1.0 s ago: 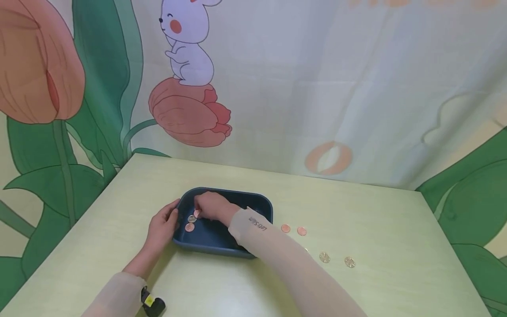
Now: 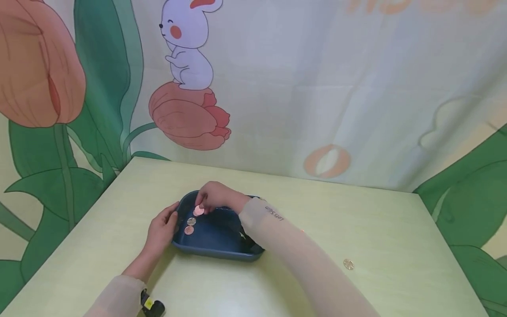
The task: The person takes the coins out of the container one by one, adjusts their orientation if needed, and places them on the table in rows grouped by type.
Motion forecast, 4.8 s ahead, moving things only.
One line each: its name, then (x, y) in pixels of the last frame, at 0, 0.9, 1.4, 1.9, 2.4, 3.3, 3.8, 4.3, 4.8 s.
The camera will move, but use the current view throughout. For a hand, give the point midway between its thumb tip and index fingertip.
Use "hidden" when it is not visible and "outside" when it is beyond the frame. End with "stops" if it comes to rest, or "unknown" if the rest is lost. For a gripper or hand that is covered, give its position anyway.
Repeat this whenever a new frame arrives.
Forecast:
copper coin: (199, 210) (244, 207) (278, 211) (300, 215) (314, 230) (322, 235) stops
right hand: (203, 203) (246, 200) (277, 204) (297, 209) (310, 222) (318, 229) (318, 230) (316, 220) (263, 200)

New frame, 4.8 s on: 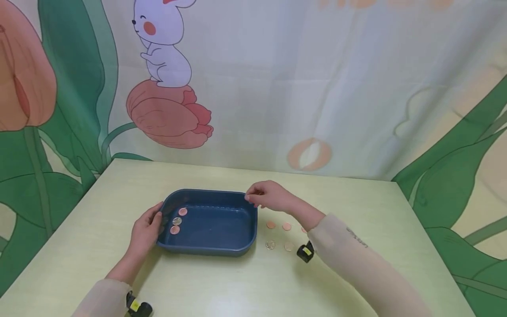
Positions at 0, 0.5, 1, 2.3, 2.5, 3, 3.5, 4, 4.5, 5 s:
copper coin: (182, 211) (182, 211) (182, 211) (186, 217) (185, 212) (188, 190) (222, 200) (275, 205) (313, 218) (326, 229)
right hand: (248, 196) (207, 195) (191, 204) (191, 213) (190, 209) (192, 187) (224, 194) (274, 200) (310, 214) (323, 223)

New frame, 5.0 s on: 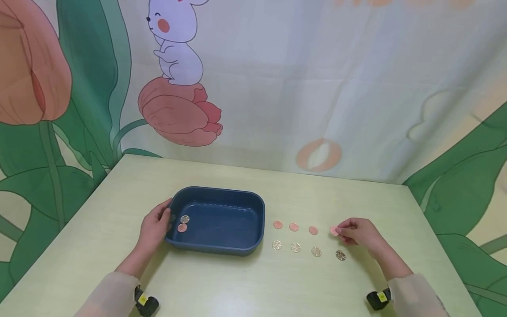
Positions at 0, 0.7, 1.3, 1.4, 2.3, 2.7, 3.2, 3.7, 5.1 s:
right hand: (331, 225) (330, 227) (330, 226) (329, 225) (307, 194) (276, 189) (238, 187) (208, 196) (193, 214)

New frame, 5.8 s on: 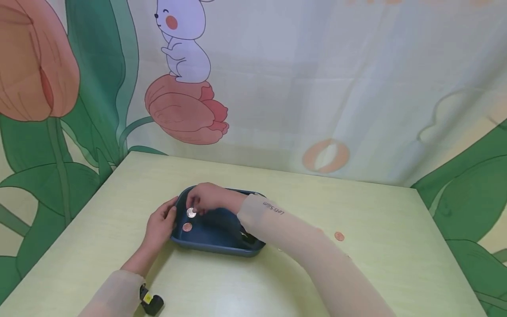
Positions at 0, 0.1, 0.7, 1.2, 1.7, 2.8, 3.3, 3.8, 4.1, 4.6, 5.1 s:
gold coin: (191, 212) (194, 210) (251, 205) (313, 219) (357, 244) (373, 262) stops
right hand: (197, 206) (200, 204) (253, 200) (311, 214) (353, 237) (364, 250) (361, 249) (331, 219) (299, 206) (257, 203) (225, 206)

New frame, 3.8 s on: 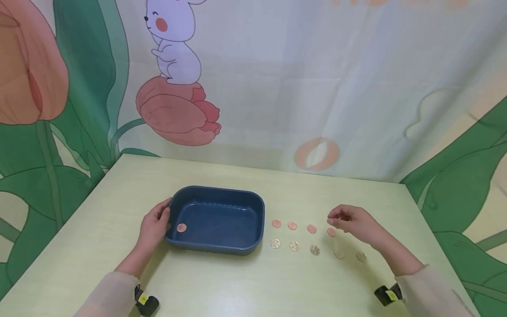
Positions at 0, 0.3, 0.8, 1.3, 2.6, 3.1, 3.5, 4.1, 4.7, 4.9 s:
copper coin: (181, 227) (181, 227) (181, 227) (181, 227) (181, 227) (181, 225) (186, 207) (241, 206) (303, 208) (324, 212)
right hand: (323, 216) (292, 203) (250, 201) (218, 206) (188, 221) (188, 216) (190, 201) (241, 199) (299, 204) (319, 208)

